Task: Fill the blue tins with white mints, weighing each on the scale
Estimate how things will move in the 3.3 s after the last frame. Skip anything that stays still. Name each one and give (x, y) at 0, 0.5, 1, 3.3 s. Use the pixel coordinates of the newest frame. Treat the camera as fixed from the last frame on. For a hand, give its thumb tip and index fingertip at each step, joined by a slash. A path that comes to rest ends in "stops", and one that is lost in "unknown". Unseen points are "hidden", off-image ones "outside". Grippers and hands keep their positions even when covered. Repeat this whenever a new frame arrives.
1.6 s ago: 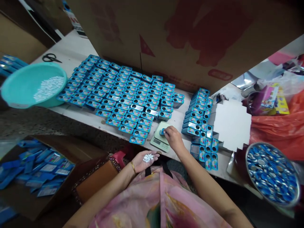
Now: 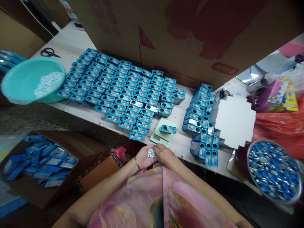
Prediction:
handful of white mints: (151, 153) (153, 141) (150, 156) (149, 156)
left hand: (148, 146)/(151, 147) (148, 136)/(153, 135) (147, 148)/(151, 150) (146, 147)/(149, 149)
right hand: (147, 159)/(145, 150) (160, 131)/(157, 129) (147, 159)/(144, 156) (146, 159)/(142, 156)

